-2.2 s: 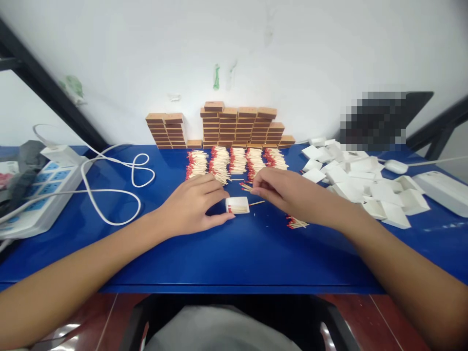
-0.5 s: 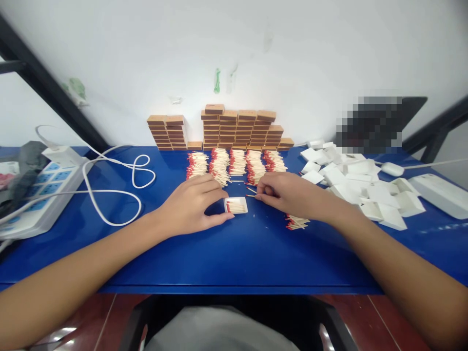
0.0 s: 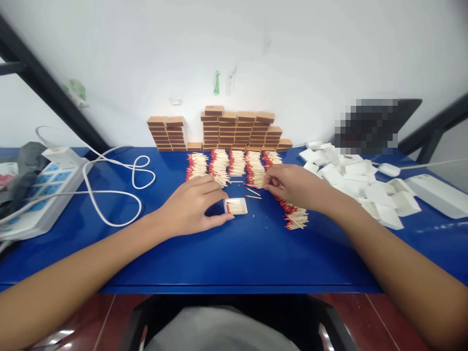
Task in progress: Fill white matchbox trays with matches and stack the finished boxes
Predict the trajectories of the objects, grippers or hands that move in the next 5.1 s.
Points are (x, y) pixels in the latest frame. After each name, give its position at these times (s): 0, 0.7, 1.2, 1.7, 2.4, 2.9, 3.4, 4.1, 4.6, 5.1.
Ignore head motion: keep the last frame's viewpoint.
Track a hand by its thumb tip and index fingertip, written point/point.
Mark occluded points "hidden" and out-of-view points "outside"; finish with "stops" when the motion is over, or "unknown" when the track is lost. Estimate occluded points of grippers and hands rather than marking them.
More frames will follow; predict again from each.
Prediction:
small bunch of red-tipped matches: hidden hidden (252, 190) (253, 192) (253, 196) (253, 198) (254, 198) (253, 200) (253, 204) (253, 212)
right hand: (268, 186)/(270, 189) (267, 186)/(270, 189) (259, 191)/(265, 196) (262, 191)/(264, 196) (258, 195)/(261, 198) (256, 195)/(263, 201) (258, 197)/(266, 202) (255, 199)/(262, 205) (255, 203)/(263, 207) (255, 210)/(264, 214)

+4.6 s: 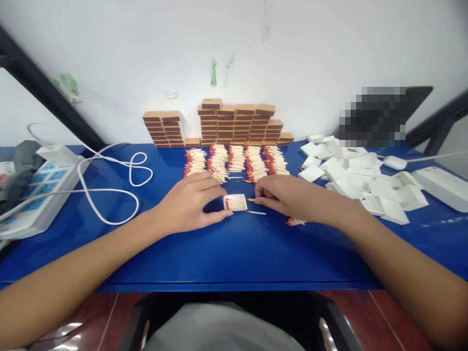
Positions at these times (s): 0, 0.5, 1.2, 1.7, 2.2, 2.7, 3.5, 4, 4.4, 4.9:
small bunch of red-tipped matches: (252, 200) (252, 209) (253, 213) (253, 211) (241, 204) (237, 203) hidden hidden hidden hidden
red-tipped match: hidden hidden hidden hidden hidden hidden (248, 194) (250, 196) (252, 198) (237, 200)
right hand: (254, 199)/(263, 203) (254, 207)/(263, 211) (253, 213)/(265, 217) (257, 210)/(267, 216) (252, 203)/(257, 207) (246, 198)/(249, 201) (254, 197)/(257, 201) (257, 189)/(255, 191) (258, 194)/(257, 199) (247, 199)/(245, 201)

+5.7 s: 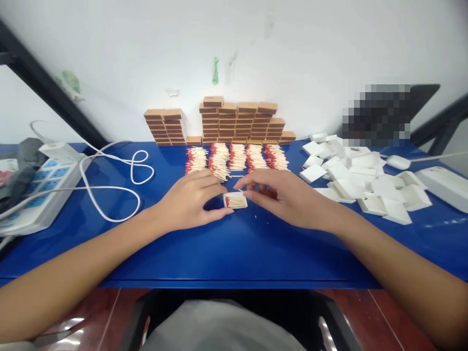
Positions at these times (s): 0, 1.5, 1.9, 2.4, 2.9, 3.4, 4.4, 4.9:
right hand: (246, 193)/(238, 193) (242, 201)/(242, 205) (243, 196)/(239, 200) (273, 183)/(276, 186) (263, 181)/(266, 185) (265, 180)/(269, 184) (262, 192)/(268, 195) (270, 195)/(272, 199)

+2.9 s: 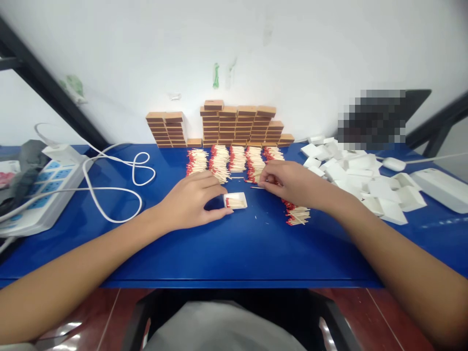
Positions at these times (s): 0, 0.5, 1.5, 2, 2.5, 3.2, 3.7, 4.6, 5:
right hand: (263, 182)/(266, 186) (264, 181)/(268, 185) (262, 193)/(267, 196) (269, 196)/(271, 200) (270, 199)/(272, 204) (263, 196)/(269, 197) (263, 194)/(268, 200) (261, 194)/(267, 197) (260, 191)/(267, 194)

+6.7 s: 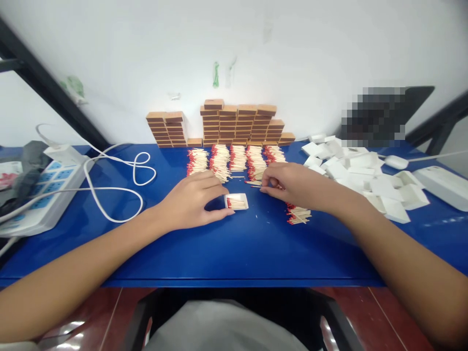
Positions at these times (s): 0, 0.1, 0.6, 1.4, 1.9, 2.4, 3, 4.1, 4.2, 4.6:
small bunch of red-tipped matches: hidden hidden (252, 183) (251, 186) (249, 184) (238, 196) (237, 198) hidden hidden hidden
right hand: (264, 188)/(267, 189) (266, 186)/(268, 188) (258, 183)/(259, 185) (258, 184)/(260, 188) (256, 182)/(258, 186) (246, 192)/(248, 196) (245, 195)/(246, 198) (266, 179)/(266, 185) stops

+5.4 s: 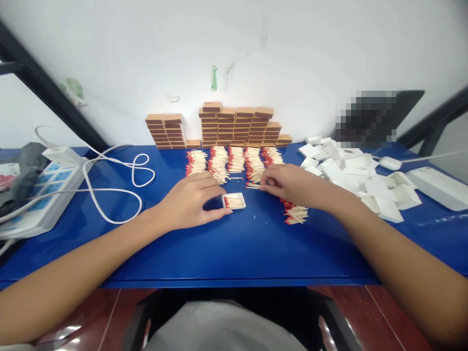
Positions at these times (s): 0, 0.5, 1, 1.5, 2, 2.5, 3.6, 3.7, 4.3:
small bunch of red-tipped matches: (254, 186) (252, 187) (249, 187) (249, 189) (247, 190) (243, 195) (233, 200) hidden hidden
right hand: (263, 186)/(267, 191) (259, 188)/(261, 191) (257, 185)/(259, 190) (255, 187)/(256, 190) (255, 187)/(257, 192) (251, 193)/(256, 198) (243, 198)/(243, 202) (251, 190)/(250, 193) (263, 182)/(262, 183)

